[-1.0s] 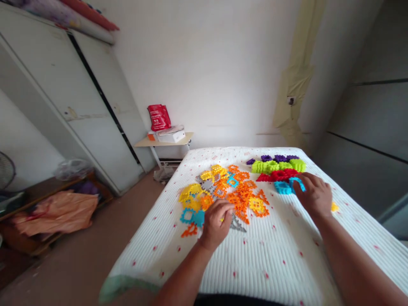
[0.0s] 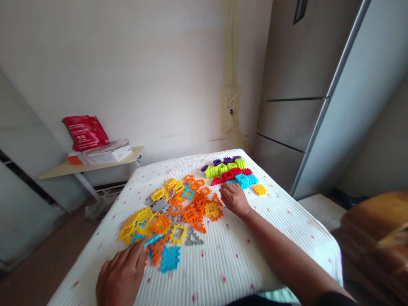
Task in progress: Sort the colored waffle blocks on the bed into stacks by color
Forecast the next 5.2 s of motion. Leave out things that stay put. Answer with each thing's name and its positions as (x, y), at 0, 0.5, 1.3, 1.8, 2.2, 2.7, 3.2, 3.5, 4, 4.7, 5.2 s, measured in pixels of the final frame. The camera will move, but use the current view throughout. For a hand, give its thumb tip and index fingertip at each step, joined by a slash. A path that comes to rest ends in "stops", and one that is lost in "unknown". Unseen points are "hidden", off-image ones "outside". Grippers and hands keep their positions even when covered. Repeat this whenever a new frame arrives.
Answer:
solid blue square waffle block: (153, 241) (199, 205) (203, 212) (235, 172) (254, 174) (252, 177) stops
solid blue square waffle block: (170, 258) (170, 258) (170, 258) (170, 258) (170, 258) (170, 258) (170, 258) (170, 259) (169, 260) (187, 216) (197, 209)
left hand: (145, 253)/(146, 241) (191, 214)/(196, 205) (197, 212)/(195, 213) (196, 212)/(192, 207) (198, 213)/(195, 210) (197, 213)/(195, 210) (197, 214)/(197, 211) (182, 224)/(185, 219) (166, 275)/(170, 257) (179, 214)/(180, 208) (191, 207)/(188, 202)
right hand: (222, 192)/(219, 193) (211, 200)/(208, 201) (204, 221)/(204, 205) (234, 178)/(237, 171) (255, 175)/(257, 173) (260, 176)/(257, 173) (259, 177)/(255, 175) (260, 176)/(258, 174) (258, 171)/(254, 168) (212, 201)/(208, 195) (199, 221)/(198, 203)

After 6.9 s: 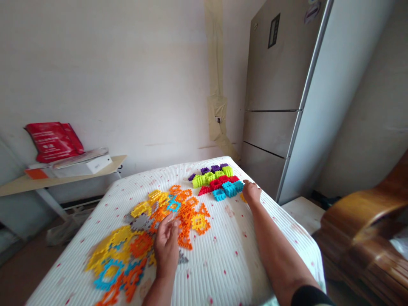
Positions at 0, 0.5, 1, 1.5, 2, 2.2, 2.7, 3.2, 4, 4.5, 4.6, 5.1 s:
blue square frame waffle block: (109, 275) (109, 275) (109, 275) (105, 279) (123, 251) (164, 221) (177, 218) (178, 221) (178, 221) (178, 221) (178, 221) (217, 192)
left hand: (176, 222)/(172, 215) (169, 224)/(167, 217) (76, 294)/(85, 283) (112, 284)/(107, 272) (120, 256)/(110, 244) (156, 226)/(158, 214) (174, 223)/(172, 208) (172, 224)/(171, 219) (176, 223)/(172, 218) (176, 222)/(171, 222) (174, 221)/(170, 220) (171, 222)/(165, 215)
right hand: (247, 185)/(244, 181) (248, 184)/(245, 179) (247, 179)/(244, 176) (240, 182)/(237, 180) (233, 183)/(228, 181) (207, 202)/(204, 197) (181, 231)/(179, 223) (187, 225)/(181, 225) (187, 226)/(184, 213) (182, 231)/(181, 216) (185, 226)/(184, 212) (217, 196)/(220, 196)

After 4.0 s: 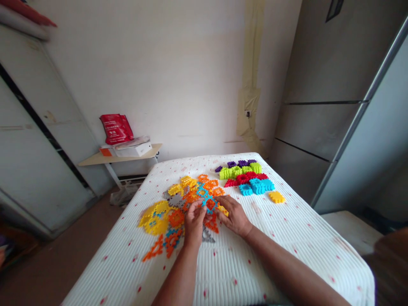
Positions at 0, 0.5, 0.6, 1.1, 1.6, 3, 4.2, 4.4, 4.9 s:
blue square frame waffle block: (210, 205) (210, 205) (210, 204) (245, 186) (245, 188) (247, 188) hidden hidden hidden
blue square frame waffle block: (203, 192) (203, 192) (203, 192) (203, 192) (203, 192) (215, 199) (244, 186) stops
left hand: (207, 206)/(203, 201) (207, 205)/(202, 205) (206, 204)/(201, 203) (203, 205)/(197, 197) (204, 205)/(197, 198) (209, 204)/(210, 202) (208, 205)/(209, 196) stops
right hand: (217, 211)/(214, 199) (212, 214)/(211, 201) (215, 211)/(214, 199) (245, 190)/(247, 190) (245, 190)/(247, 192) (228, 195)/(226, 199) (244, 190)/(247, 188) stops

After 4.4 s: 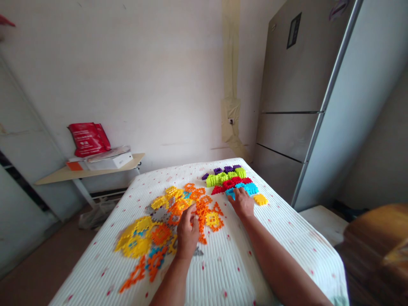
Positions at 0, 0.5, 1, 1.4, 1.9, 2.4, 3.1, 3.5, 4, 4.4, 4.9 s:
blue lattice waffle block: hidden (186, 196) (186, 196) (187, 196) (189, 196) (191, 215) (201, 220) (200, 218) (242, 184) stops
left hand: (195, 216)/(196, 206) (195, 217)/(196, 206) (186, 208)/(190, 203) (184, 196)/(188, 198) (186, 199)/(188, 198) (187, 223)/(192, 218) (198, 227)/(199, 213) (198, 225)/(197, 212) (195, 222)/(193, 209) (194, 222)/(193, 210) (187, 222)/(190, 212)
right hand: (231, 196)/(233, 194) (230, 197)/(233, 196) (222, 200)/(222, 201) (216, 205)/(217, 212) (216, 205)/(217, 212) (214, 207)/(212, 209) (208, 224)/(205, 215) (206, 227)/(203, 213) (240, 188)/(242, 182) (243, 190)/(244, 186) (240, 186)/(242, 181)

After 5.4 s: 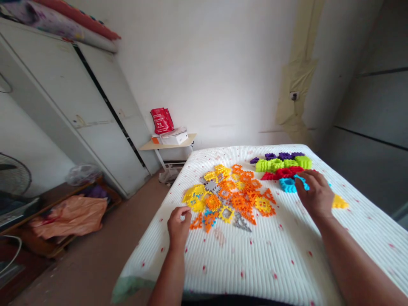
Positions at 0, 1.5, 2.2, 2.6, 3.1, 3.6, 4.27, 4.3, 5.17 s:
blue square frame waffle block: (209, 218) (208, 205) (254, 199) (253, 202) (242, 200) (242, 198) (282, 180) (285, 180) (287, 181)
left hand: (188, 211)/(190, 209) (203, 210)/(204, 211) (243, 201)/(249, 204) (236, 200)/(241, 193) (235, 198)/(236, 196) (236, 197)/(234, 197) (233, 195)/(231, 192) (234, 196)/(231, 193) (234, 198)/(233, 195)
right hand: (297, 179)/(296, 175) (286, 184)/(282, 181) (255, 209)/(253, 195) (253, 211)/(250, 194) (248, 209)/(248, 197) (242, 208)/(243, 197) (277, 186)/(280, 182) (281, 185)/(285, 181) (288, 185)/(291, 184)

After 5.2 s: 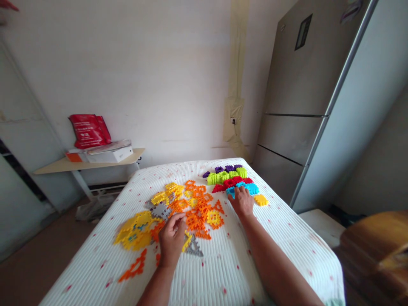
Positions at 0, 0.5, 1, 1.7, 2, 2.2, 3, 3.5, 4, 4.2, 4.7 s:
blue square frame waffle block: hidden hidden (134, 234) (134, 234) (134, 234) (137, 230) (144, 219) (173, 207) (189, 211) stops
yellow square waffle block: (142, 219) (142, 219) (142, 219) (156, 218) (169, 220) (165, 220) (165, 220) hidden hidden hidden hidden
yellow lattice waffle block: (133, 235) (133, 235) (133, 235) (133, 235) (133, 235) (134, 233) (139, 225) (169, 213) hidden hidden hidden
right hand: (232, 194)/(235, 193) (230, 193)/(233, 191) (219, 197)/(219, 197) (220, 198)/(219, 200) (219, 198)/(219, 201) (219, 199)/(219, 202) (218, 200)/(218, 203) stops

